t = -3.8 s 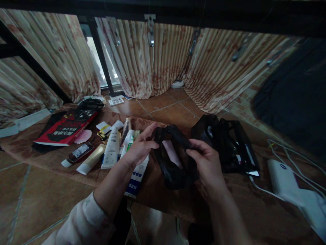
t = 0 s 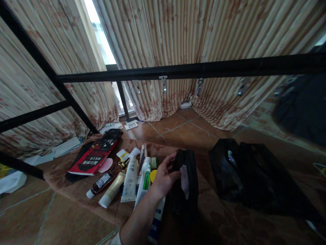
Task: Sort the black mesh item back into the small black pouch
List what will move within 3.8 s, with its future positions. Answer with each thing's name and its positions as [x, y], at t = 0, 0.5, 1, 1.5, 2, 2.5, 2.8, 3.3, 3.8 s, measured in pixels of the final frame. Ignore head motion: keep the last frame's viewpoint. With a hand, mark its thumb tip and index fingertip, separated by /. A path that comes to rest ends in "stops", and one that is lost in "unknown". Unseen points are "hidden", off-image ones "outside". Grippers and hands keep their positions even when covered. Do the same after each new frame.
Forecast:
small black mesh pouch: [185, 182] [184, 182] [184, 185] [185, 182] [190, 183] [191, 185] [192, 184] [188, 181] [185, 179]
left hand: [183, 175]/[179, 155] [183, 174]/[175, 156] [182, 173]/[173, 155] [178, 166]/[178, 157] [177, 165]/[175, 158] [181, 168]/[181, 161] [181, 167]/[180, 163] stops

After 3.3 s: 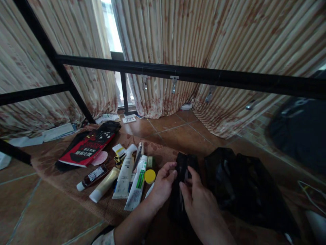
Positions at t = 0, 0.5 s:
right hand: [184, 183]/[185, 169] [180, 182]/[180, 164]

